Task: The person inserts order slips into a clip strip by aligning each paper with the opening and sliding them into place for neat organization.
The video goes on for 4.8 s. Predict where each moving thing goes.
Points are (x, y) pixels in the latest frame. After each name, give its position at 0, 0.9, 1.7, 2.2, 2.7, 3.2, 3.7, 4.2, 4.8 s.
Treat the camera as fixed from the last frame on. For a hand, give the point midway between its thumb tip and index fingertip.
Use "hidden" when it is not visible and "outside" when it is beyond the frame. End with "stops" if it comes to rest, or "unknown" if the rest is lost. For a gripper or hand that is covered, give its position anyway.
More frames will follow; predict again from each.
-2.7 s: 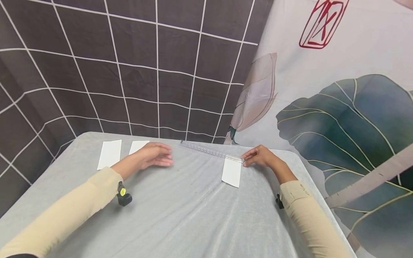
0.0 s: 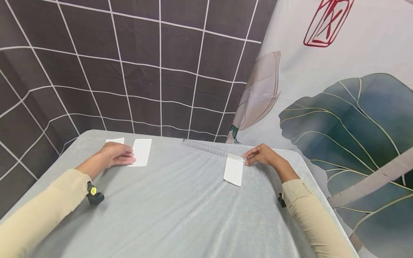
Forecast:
white paper order slip: (140, 153) (141, 152) (149, 150) (146, 150) (142, 148) (143, 150) (145, 150) (146, 151) (150, 151)
left hand: (133, 152) (135, 152) (143, 150) (141, 147) (139, 146) (139, 145) (140, 145) (142, 146) (148, 146)

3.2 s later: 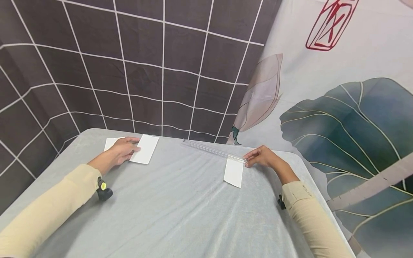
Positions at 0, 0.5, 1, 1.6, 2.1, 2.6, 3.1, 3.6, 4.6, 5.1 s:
white paper order slip: (145, 149) (146, 150) (148, 150) (152, 151) (157, 153) (164, 153) (170, 153) (170, 153) (175, 153) (178, 153)
left hand: (140, 144) (141, 144) (143, 145) (148, 146) (153, 147) (161, 148) (167, 149) (167, 149) (172, 149) (176, 149)

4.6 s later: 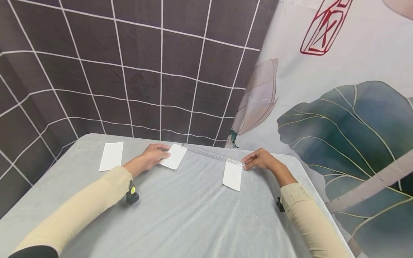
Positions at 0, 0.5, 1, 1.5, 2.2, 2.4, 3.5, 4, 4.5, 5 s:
white paper order slip: (174, 156) (177, 157) (178, 157) (180, 158) (182, 158) (183, 159) (183, 159) (185, 160) (188, 160) (191, 162)
left hand: (171, 153) (174, 153) (176, 153) (179, 152) (180, 152) (181, 152) (182, 153) (184, 153) (186, 154) (189, 155)

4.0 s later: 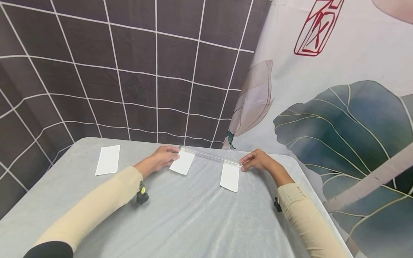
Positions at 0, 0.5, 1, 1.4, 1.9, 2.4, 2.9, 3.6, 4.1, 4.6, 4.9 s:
white paper order slip: (183, 162) (185, 162) (188, 164) (190, 164) (191, 164) (193, 165) (194, 165) (198, 166) (201, 166) (204, 167) (206, 169)
left hand: (181, 155) (183, 156) (186, 157) (188, 158) (189, 159) (191, 159) (192, 160) (196, 160) (199, 161) (202, 162) (204, 163)

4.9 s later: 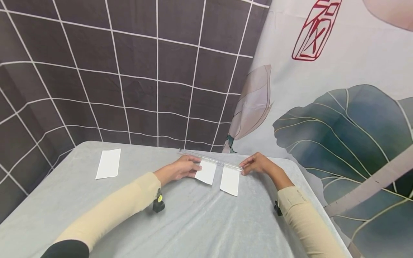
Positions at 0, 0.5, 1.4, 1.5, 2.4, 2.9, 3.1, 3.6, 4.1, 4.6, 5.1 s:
left hand: (204, 166) (206, 167) (208, 167) (208, 168) (202, 167) (198, 167) (196, 168) (186, 166) (178, 164) (169, 160) (161, 157)

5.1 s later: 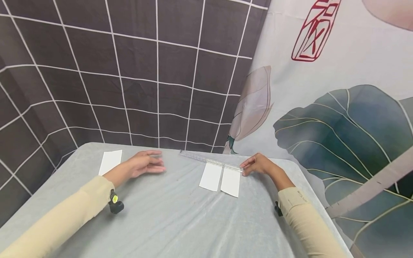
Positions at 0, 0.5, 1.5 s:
left hand: (162, 158) (149, 154) (133, 153)

